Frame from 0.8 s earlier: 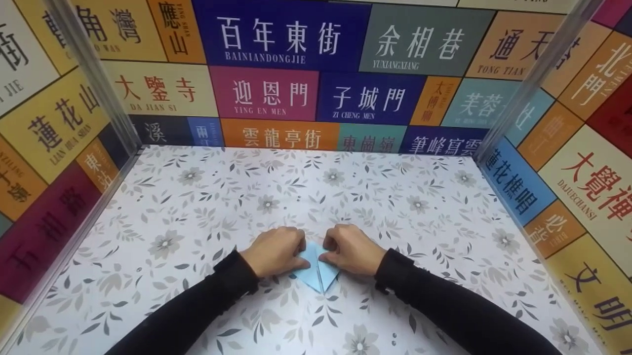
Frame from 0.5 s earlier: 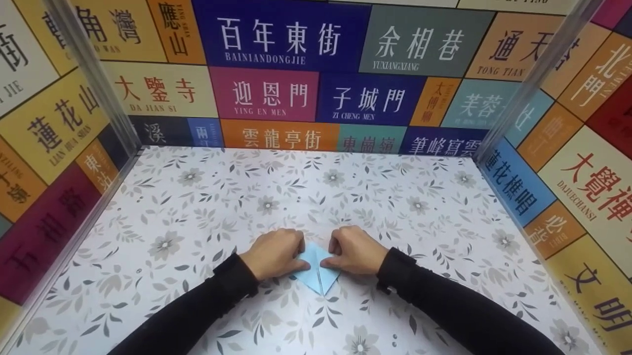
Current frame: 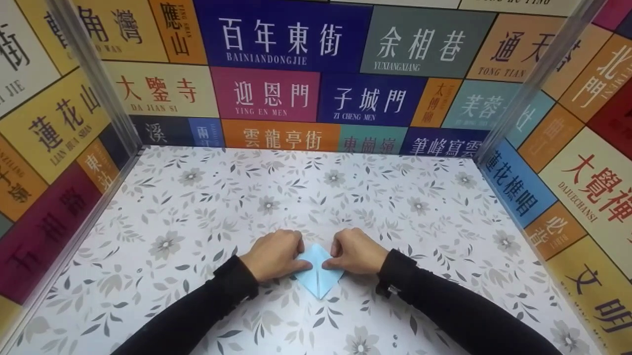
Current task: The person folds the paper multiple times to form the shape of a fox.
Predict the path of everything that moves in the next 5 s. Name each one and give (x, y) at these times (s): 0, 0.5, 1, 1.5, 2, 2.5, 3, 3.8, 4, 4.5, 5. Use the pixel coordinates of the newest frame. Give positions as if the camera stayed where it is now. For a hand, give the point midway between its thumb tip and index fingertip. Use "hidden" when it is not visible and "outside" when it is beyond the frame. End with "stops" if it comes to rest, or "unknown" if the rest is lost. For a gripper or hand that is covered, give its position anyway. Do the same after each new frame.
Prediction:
light blue origami paper: (317, 271) (319, 271) (319, 253) (323, 233) (324, 221) (327, 223) (325, 222) (325, 244) stops
left hand: (312, 254) (313, 254) (314, 238) (316, 220) (315, 210) (313, 215) (313, 220) (316, 251) (317, 252) (320, 253) (324, 260)
right hand: (336, 257) (338, 256) (340, 243) (343, 228) (346, 217) (350, 215) (358, 214) (357, 223) (354, 226) (345, 242) (343, 248)

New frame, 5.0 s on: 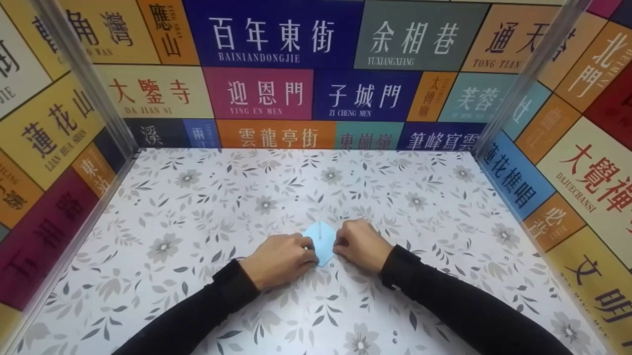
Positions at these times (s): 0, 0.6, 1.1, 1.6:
left hand: (322, 258) (311, 258) stops
right hand: (341, 245) (339, 247) (342, 246) (355, 235)

